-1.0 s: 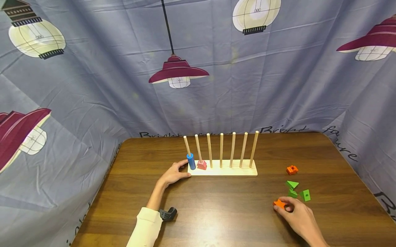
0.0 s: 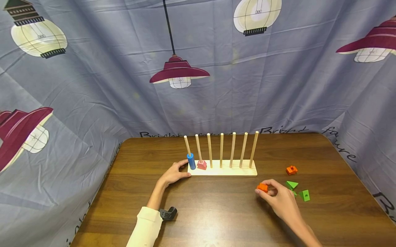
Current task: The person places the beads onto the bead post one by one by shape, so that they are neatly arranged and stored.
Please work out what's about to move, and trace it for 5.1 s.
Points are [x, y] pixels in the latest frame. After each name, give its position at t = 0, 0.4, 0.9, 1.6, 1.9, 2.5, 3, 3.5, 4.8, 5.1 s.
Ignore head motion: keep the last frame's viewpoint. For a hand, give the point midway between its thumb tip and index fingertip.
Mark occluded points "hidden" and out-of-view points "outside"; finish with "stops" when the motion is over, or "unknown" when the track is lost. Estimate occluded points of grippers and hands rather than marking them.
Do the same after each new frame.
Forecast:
orange star bead: [262, 188] [249, 167] [234, 151] [214, 132] [209, 128] [209, 132] [210, 142] [211, 159] [211, 165] [211, 165]
right hand: [263, 189] [250, 168] [236, 153] [216, 133] [211, 130] [210, 133] [213, 143] [214, 159] [242, 168] [281, 167]

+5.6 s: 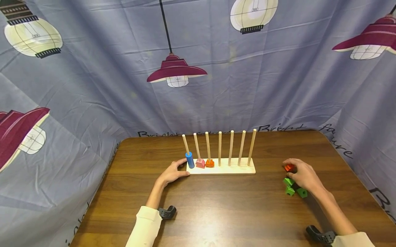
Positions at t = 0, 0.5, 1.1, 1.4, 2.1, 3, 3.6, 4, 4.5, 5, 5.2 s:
orange star bead: [289, 167] [289, 165] [271, 151] [258, 146] [216, 127] [208, 138] [209, 159] stops
right hand: [290, 169] [291, 167] [274, 152] [260, 148] [218, 129] [211, 137] [214, 159] [224, 163] [279, 169] [305, 189] [308, 190]

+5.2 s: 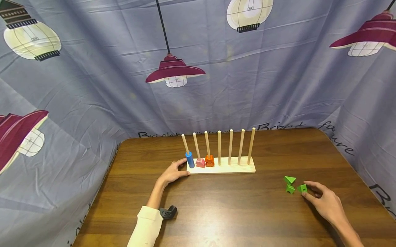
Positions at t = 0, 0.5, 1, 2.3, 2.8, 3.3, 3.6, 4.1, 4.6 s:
green triangle bead: [303, 189] [300, 187] [301, 186] [233, 133] [221, 127] [219, 132] [220, 140] [220, 158] [220, 162]
right hand: [308, 188] [305, 188] [303, 185] [238, 134] [226, 128] [224, 133] [225, 138] [224, 158] [225, 162]

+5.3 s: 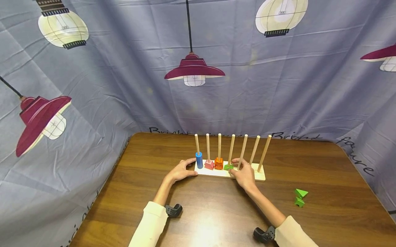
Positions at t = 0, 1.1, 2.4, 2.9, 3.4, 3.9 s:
green triangle bead: [301, 193] [299, 193] [294, 182] [269, 173] [251, 149] [239, 133]
right hand: [234, 167] [306, 185] [292, 182] [270, 175] [252, 150] [241, 132]

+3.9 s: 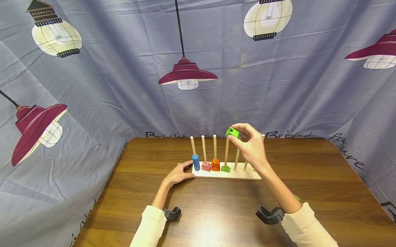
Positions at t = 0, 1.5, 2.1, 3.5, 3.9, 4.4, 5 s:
green triangle bead: [233, 133] [225, 164] stops
green triangle bead: [298, 198] [298, 198] [298, 198] [284, 192] [273, 187] [263, 169] [238, 142]
right hand: [235, 133] [230, 164] [243, 172] [287, 193] [278, 189] [266, 170] [240, 142]

